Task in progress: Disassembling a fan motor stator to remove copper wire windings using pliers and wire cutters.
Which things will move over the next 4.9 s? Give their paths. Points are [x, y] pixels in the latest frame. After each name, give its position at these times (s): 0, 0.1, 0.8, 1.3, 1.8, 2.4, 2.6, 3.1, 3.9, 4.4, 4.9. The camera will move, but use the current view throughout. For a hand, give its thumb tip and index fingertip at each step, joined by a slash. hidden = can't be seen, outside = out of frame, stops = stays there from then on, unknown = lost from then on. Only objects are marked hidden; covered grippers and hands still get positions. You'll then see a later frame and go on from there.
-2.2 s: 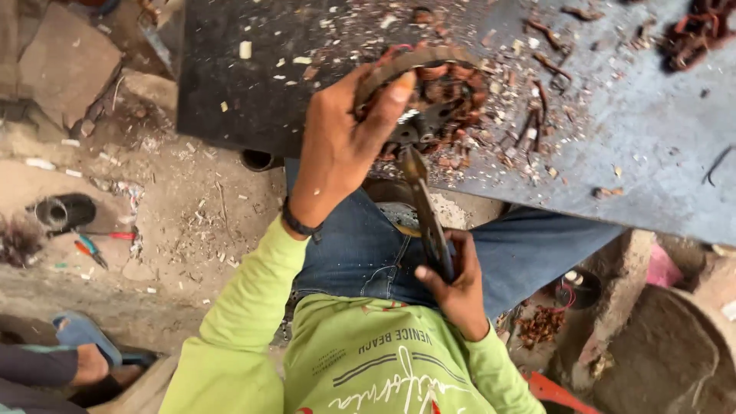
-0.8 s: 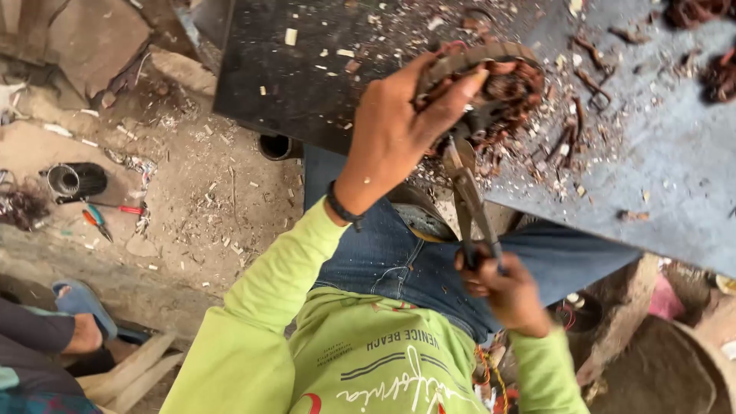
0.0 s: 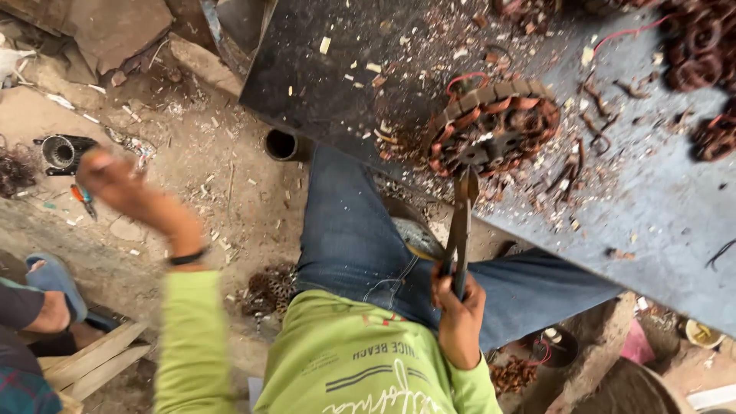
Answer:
round motor stator with copper windings: [493, 125] [493, 125] [493, 125] [493, 125] [514, 122] [514, 110] [508, 110] [516, 113] [510, 131] [500, 128] [500, 128]
large black-handled wire cutters: [460, 230] [459, 230] [456, 232] [455, 241] [473, 238] [487, 226] [488, 227] [479, 228] [463, 242] stops
left hand: [102, 160]/[106, 155] [86, 213]/[115, 204] [55, 228]/[85, 226] [427, 132]/[417, 104] [511, 115]/[515, 84] [520, 106]/[520, 64] [509, 117]/[504, 71] [524, 113]/[511, 99] [535, 123]/[520, 97] [415, 154]/[383, 87] [245, 211]/[214, 171]
right hand: [440, 279]/[433, 275] [444, 280]/[433, 276] [442, 301]/[442, 298] [457, 304]/[434, 285] [481, 311]/[451, 286] [503, 295]/[480, 266] [501, 289]/[486, 258] [469, 285]/[453, 286] [432, 307]/[456, 304] [449, 292]/[433, 291] [451, 289]/[433, 292]

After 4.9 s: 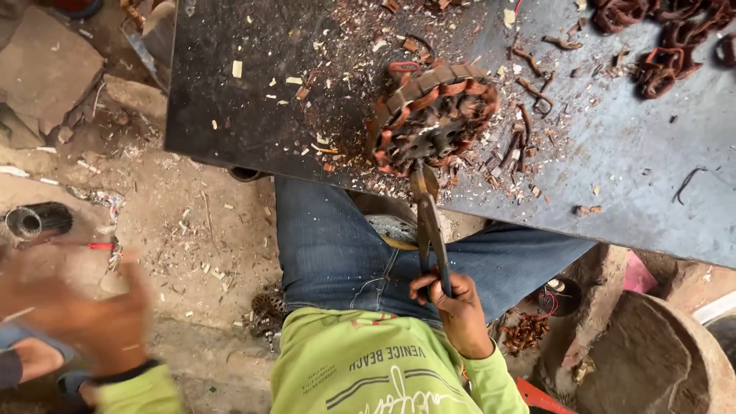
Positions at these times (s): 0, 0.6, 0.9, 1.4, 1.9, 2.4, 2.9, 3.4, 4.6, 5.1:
round motor stator with copper windings: [434, 117] [433, 114] [434, 114] [428, 115] [416, 113] [412, 117] [418, 117] [423, 113] [415, 117] [425, 125]
large black-handled wire cutters: [430, 228] [427, 229] [434, 220] [438, 223] [432, 220] [418, 223] [413, 233] [442, 221] [615, 160] [638, 187]
left hand: [190, 269]/[145, 238] [448, 140]/[429, 83] [434, 136]/[418, 88] [428, 138]/[412, 98] [407, 138]/[393, 100] [412, 135]/[395, 102] [420, 144]/[401, 104] [422, 139]/[399, 100] [421, 127]/[396, 72] [420, 112]/[418, 81]
right hand: [431, 282]/[415, 288] [437, 294]/[411, 274] [460, 282]/[442, 260] [458, 273]/[430, 265] [447, 271]/[435, 278] [415, 260]/[433, 272] [410, 298]/[419, 298] [465, 281]/[444, 258] [592, 226]/[635, 210] unknown

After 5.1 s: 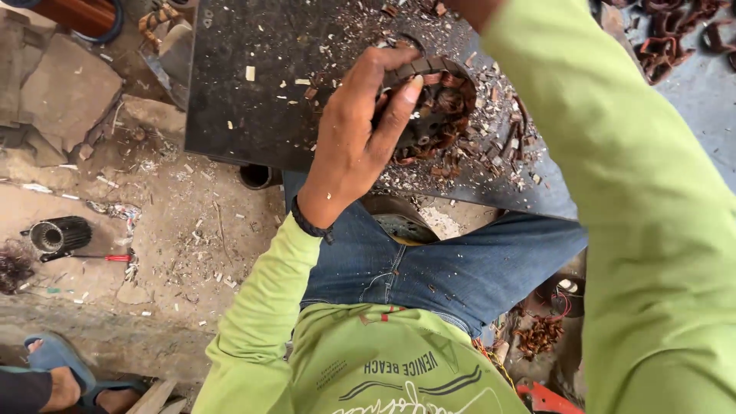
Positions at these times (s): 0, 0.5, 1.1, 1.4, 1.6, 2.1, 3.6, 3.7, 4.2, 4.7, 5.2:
round motor stator with copper windings: [423, 108] [426, 100] [425, 106] [422, 104] [421, 104] [418, 110] [439, 95] [437, 96] [438, 95] [417, 67] [439, 73]
large black-handled wire cutters: [617, 115] [633, 89] stops
teal and orange needle-nose pliers: hidden outside [592, 21] [619, 51] [596, 53] [536, 21] hidden [531, 40] [510, 31] [551, 71] [529, 146]
left hand: [413, 84]/[411, 57] [387, 73]/[410, 57] [392, 70]/[414, 53] [415, 61]/[422, 55] [415, 59]/[433, 53] [411, 65]/[425, 65] [463, 61]/[458, 50] [462, 61]/[459, 50] [457, 60]/[454, 47] [462, 116]/[392, 25] [457, 128]/[452, 9]

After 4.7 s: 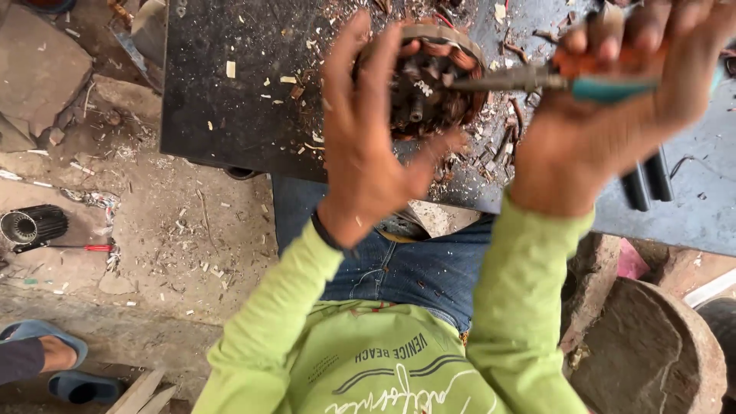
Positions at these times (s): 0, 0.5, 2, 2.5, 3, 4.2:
round motor stator with copper windings: [421, 80] [441, 80] [460, 75] [455, 89] [444, 88] [451, 104]
teal and orange needle-nose pliers: [558, 80] [534, 164] [525, 143] [515, 155] [612, 104] [539, 210]
curved copper coil piece: hidden hidden hidden hidden [624, 46] [595, 81]
left hand: [467, 133]/[395, 33] [457, 135]/[460, 17] [435, 144]/[514, 18] [438, 145]/[495, 44] [422, 165]/[495, 32] [432, 181]/[519, 89]
right hand: [692, 33]/[637, 39] [549, 189]/[585, 163] [511, 178]/[546, 160] [524, 183]/[522, 185] [601, 115]/[578, 121] [539, 249]/[518, 213]

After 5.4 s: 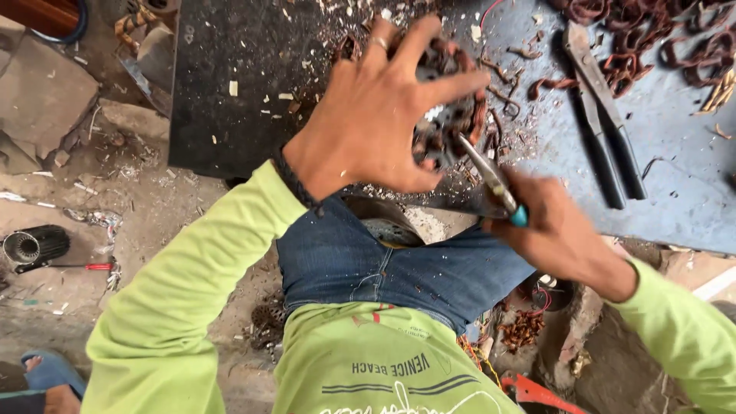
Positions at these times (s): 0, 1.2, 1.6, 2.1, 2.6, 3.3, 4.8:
round motor stator with copper windings: [425, 101] [412, 80] [418, 83] [424, 89] [432, 78] [421, 79] [429, 68]
teal and orange needle-nose pliers: [499, 190] [542, 158] [511, 198] [498, 194] [503, 160] [529, 172] [518, 132]
left hand: [422, 171]/[478, 71] [405, 158]/[475, 37] [411, 157]/[478, 43] [418, 164]/[488, 55] [431, 143]/[487, 37] [416, 149]/[483, 43] [430, 135]/[489, 21]
right hand: [495, 215]/[502, 201] [517, 200]/[519, 178] [498, 240]/[483, 228] [488, 224]/[506, 221] [502, 201]/[514, 183] [509, 199]/[503, 208] [527, 148]/[542, 153]

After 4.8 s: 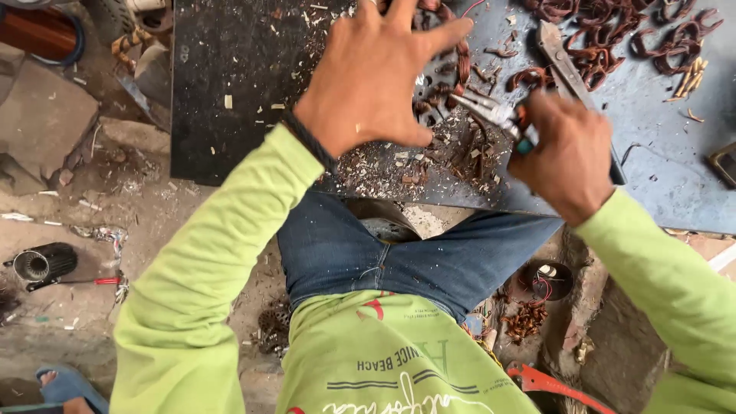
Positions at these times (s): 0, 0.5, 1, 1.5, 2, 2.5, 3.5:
round motor stator with copper windings: [412, 62] [410, 76] [399, 60] [390, 78] [397, 80] [408, 86] [393, 49]
teal and orange needle-nose pliers: [504, 120] [481, 147] [504, 84] [452, 166] [488, 141] [492, 158] [475, 149]
left hand: [417, 126]/[466, 15] [395, 139]/[470, 55] [408, 123]/[435, 13] [394, 145]/[436, 31] [401, 147]/[442, 27] [389, 149]/[455, 59] [388, 108]/[444, 4]
right hand: [513, 135]/[527, 138] [486, 171]/[483, 186] [535, 84]/[546, 67] [445, 207]/[449, 203] [494, 170]/[502, 152] [485, 188]/[494, 206] [473, 186]/[473, 174]

